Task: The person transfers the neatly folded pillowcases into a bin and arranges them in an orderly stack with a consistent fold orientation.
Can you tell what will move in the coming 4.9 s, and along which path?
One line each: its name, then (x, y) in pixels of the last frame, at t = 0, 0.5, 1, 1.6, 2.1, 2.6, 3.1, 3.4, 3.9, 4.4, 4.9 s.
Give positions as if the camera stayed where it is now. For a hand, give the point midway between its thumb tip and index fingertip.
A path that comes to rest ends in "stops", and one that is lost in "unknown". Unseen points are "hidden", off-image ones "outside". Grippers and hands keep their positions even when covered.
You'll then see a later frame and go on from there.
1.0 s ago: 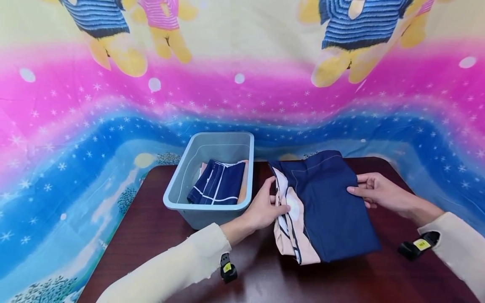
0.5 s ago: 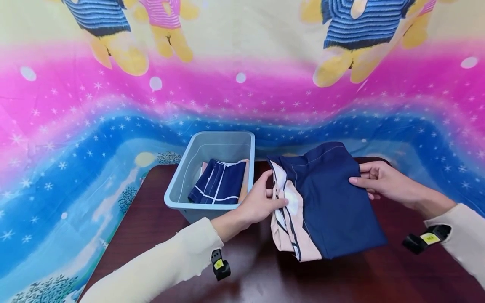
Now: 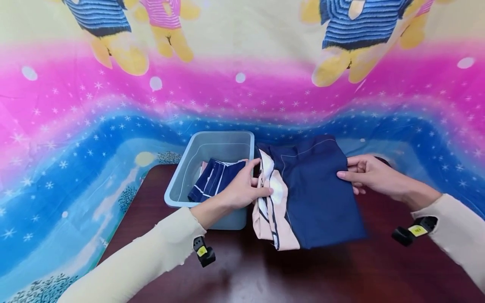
folded navy pillowcase with pink and white print: (307, 193) (291, 189) (276, 185) (260, 182) (248, 177) (238, 174) (227, 169) (220, 165) (214, 161) (213, 162) (213, 165)
left hand: (269, 173) (256, 168) (243, 163) (229, 160) (221, 155) (211, 152) (202, 147) (196, 145) (191, 141) (191, 142) (193, 145)
right hand: (341, 176) (322, 172) (309, 170) (293, 168) (283, 163) (272, 159) (260, 153) (253, 151) (246, 142) (246, 143) (243, 147)

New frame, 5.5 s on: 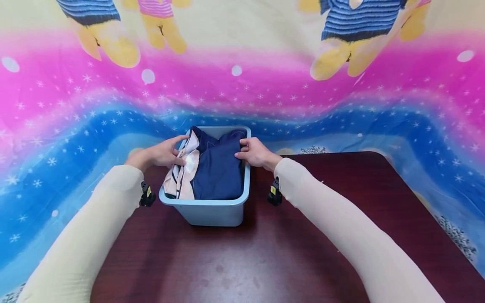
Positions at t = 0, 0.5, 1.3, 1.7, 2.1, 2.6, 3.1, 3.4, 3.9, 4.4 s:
folded navy pillowcase with pink and white print: (210, 165) (211, 167) (212, 169) (213, 170) (213, 171) (212, 175) stops
left hand: (190, 148) (191, 151) (193, 156) (194, 157) (195, 159) (196, 162) (196, 163) stops
right hand: (239, 146) (239, 148) (238, 151) (237, 151) (237, 152) (236, 155) (236, 156) (236, 156) (235, 154) (236, 152)

